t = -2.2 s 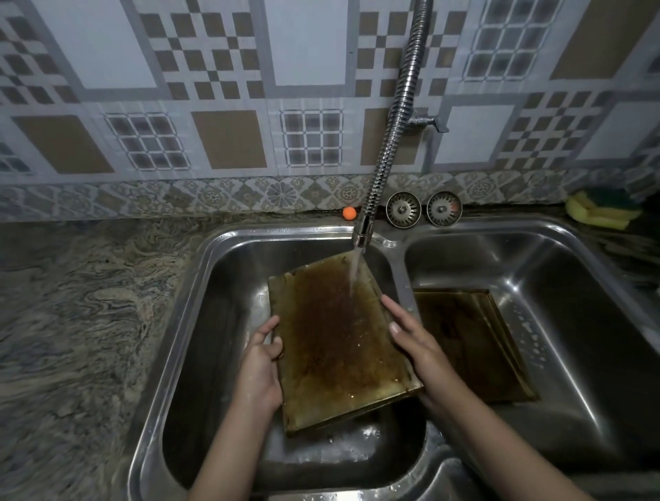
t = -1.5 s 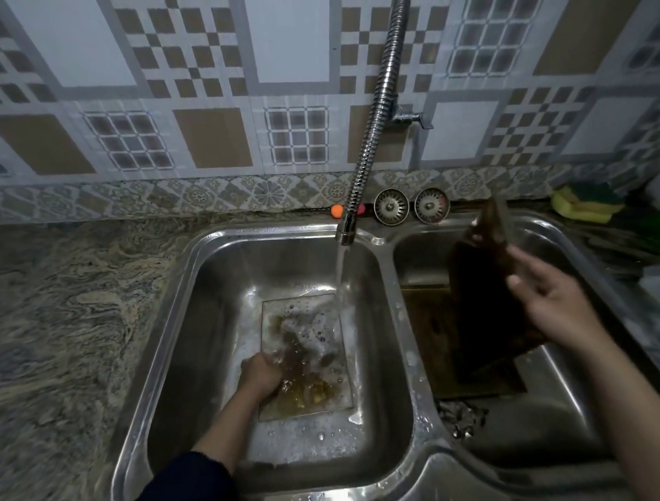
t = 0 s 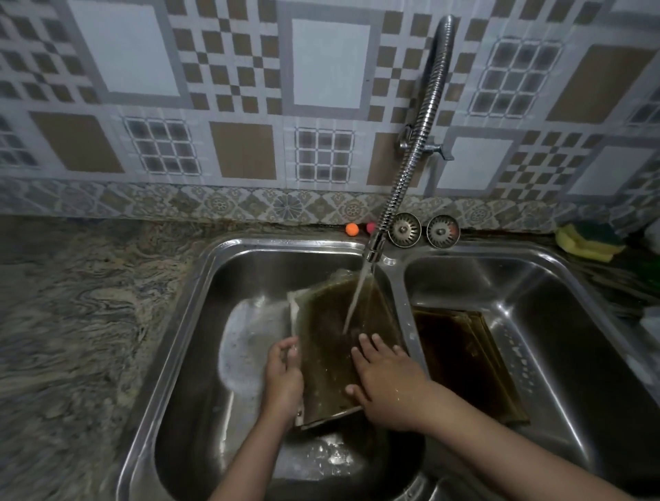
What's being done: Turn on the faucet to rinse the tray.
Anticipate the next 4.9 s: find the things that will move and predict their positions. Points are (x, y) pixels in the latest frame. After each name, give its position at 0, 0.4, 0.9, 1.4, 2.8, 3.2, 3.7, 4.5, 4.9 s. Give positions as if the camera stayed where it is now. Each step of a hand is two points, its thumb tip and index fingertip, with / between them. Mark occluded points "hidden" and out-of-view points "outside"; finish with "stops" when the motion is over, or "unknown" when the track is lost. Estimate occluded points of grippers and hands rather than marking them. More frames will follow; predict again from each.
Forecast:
stained metal baking tray: (342, 349) (346, 309) (331, 295) (313, 318) (330, 337) (344, 343) (315, 333) (331, 313) (352, 351)
left hand: (292, 347)/(300, 337) (297, 326)/(297, 307) (302, 320)/(301, 285) (284, 333)/(278, 303) (282, 343)/(283, 320) (290, 341)/(294, 319) (259, 337)/(265, 314) (317, 298)/(348, 297) (308, 349)/(309, 320)
right hand: (348, 382)/(351, 339) (339, 339)/(347, 291) (340, 334)/(353, 291) (314, 327)/(320, 286) (303, 337)/(297, 296) (327, 308)/(332, 275) (364, 327)/(357, 310) (334, 368)/(324, 335) (359, 322)/(355, 294)

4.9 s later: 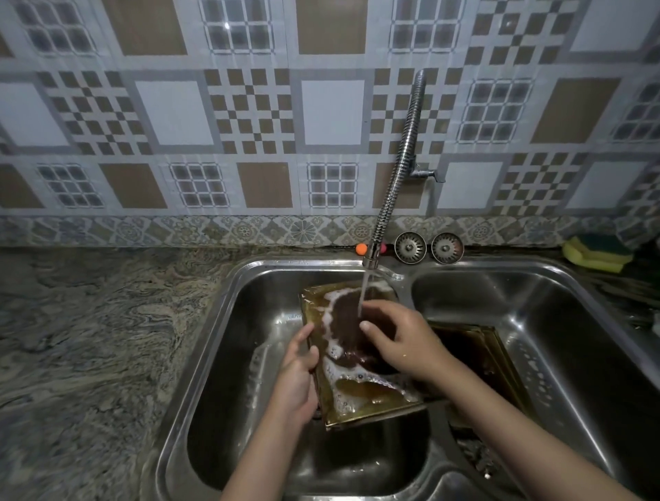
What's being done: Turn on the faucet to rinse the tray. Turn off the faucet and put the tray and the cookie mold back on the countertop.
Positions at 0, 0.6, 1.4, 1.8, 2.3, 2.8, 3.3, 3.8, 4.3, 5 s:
stained metal baking tray: (359, 353) (349, 326) (381, 387) (371, 371) (338, 333) (425, 327) (510, 350) (472, 367) stops
flexible chrome faucet spout: (405, 155) (405, 155) (405, 155) (405, 155) (405, 155) (405, 155) (405, 155) (405, 155) (405, 155) (413, 132)
left hand: (318, 349)/(319, 324) (320, 330)/(324, 307) (329, 377)/(331, 349) (318, 360)/(322, 338) (287, 344)/(288, 322) (359, 341)/(367, 328) (428, 366)/(424, 342) (424, 368)/(420, 342) (435, 274)/(433, 260) (377, 242)/(400, 223)
right hand: (361, 322)/(358, 300) (374, 335)/(384, 295) (361, 344)/(370, 318) (371, 315)/(379, 287) (386, 327)/(391, 290) (487, 316)/(472, 285) (505, 348)/(503, 311) (437, 391)/(432, 358) (438, 280)/(433, 262) (433, 168)/(428, 156)

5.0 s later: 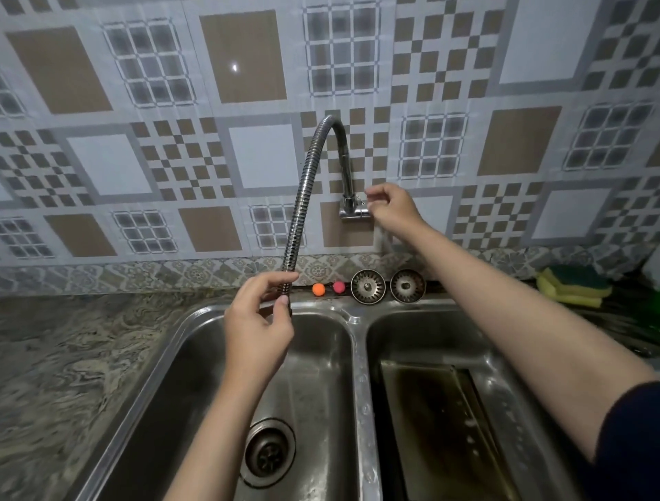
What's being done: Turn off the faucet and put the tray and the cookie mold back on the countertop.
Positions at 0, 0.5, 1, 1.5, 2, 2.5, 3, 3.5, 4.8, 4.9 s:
bunch of metal cookie cutters: outside outside outside outside outside outside (469, 467) (467, 438) stops
flexible chrome faucet spout: (307, 181) (303, 198) (349, 281) stops
left hand: (283, 299)/(301, 279) (291, 310)/(298, 284) (431, 454)/(426, 439) (433, 453)/(433, 458) outside outside (447, 476)/(453, 448) (438, 448)/(436, 417) (490, 488)/(490, 466) (462, 458)/(458, 431)
right hand: (370, 206)/(366, 194) (375, 239)/(374, 224) (461, 475)/(453, 448) outside outside outside (497, 483)/(472, 447) (491, 461)/(474, 416) (496, 481)/(476, 413) (497, 481)/(477, 414)

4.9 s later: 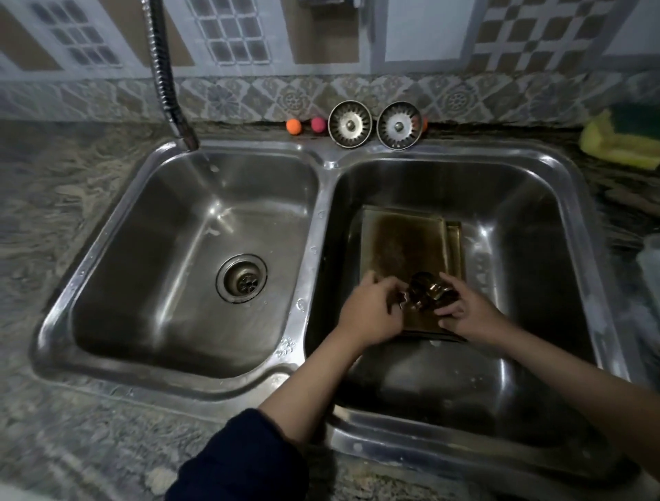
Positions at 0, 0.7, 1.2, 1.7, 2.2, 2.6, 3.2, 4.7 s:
stained metal baking tray: (406, 263) (408, 270) (415, 272) (446, 253) (448, 274) (449, 266) (435, 265) (326, 223)
bunch of metal cookie cutters: (423, 293) (418, 294) (418, 294) (447, 274) (445, 296) (447, 284) (432, 286) (342, 249)
left hand: (400, 305)/(406, 284) (394, 265)/(371, 250) (386, 254)/(380, 245) (404, 236)/(405, 223) (381, 264)/(385, 256) (385, 284)/(387, 272) (389, 246)/(388, 234) (318, 263)/(298, 219)
right hand: (437, 327)/(441, 273) (452, 278)/(460, 264) (446, 266)/(456, 251) (479, 241)/(495, 223) (476, 272)/(496, 260) (476, 259)/(495, 249) (460, 263)/(481, 247) (421, 222)/(413, 219)

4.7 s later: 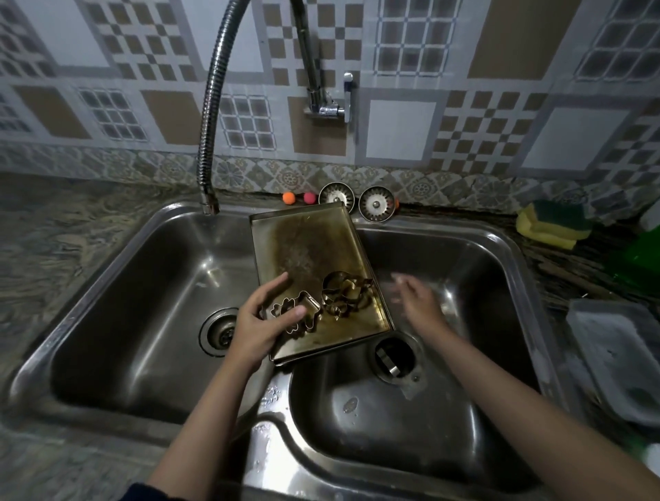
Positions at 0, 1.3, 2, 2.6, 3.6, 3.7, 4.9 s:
stained metal baking tray: (315, 279) (329, 280) (392, 258) (438, 210) (495, 204) (500, 206) (442, 253)
bunch of metal cookie cutters: (328, 302) (336, 305) (390, 290) (432, 268) (481, 266) (484, 267) (429, 288)
left hand: (308, 312)/(292, 274) (322, 315)/(298, 266) (376, 288)/(368, 250) (412, 263)/(403, 219) (459, 250)/(463, 262) (464, 252)/(471, 261) (404, 274)/(415, 290)
right hand: (395, 282)/(387, 279) (354, 280)/(358, 262) (417, 294)/(432, 250) (447, 285)/(472, 239) (510, 282)/(540, 229) (518, 288)/(544, 230) (462, 309)/(489, 241)

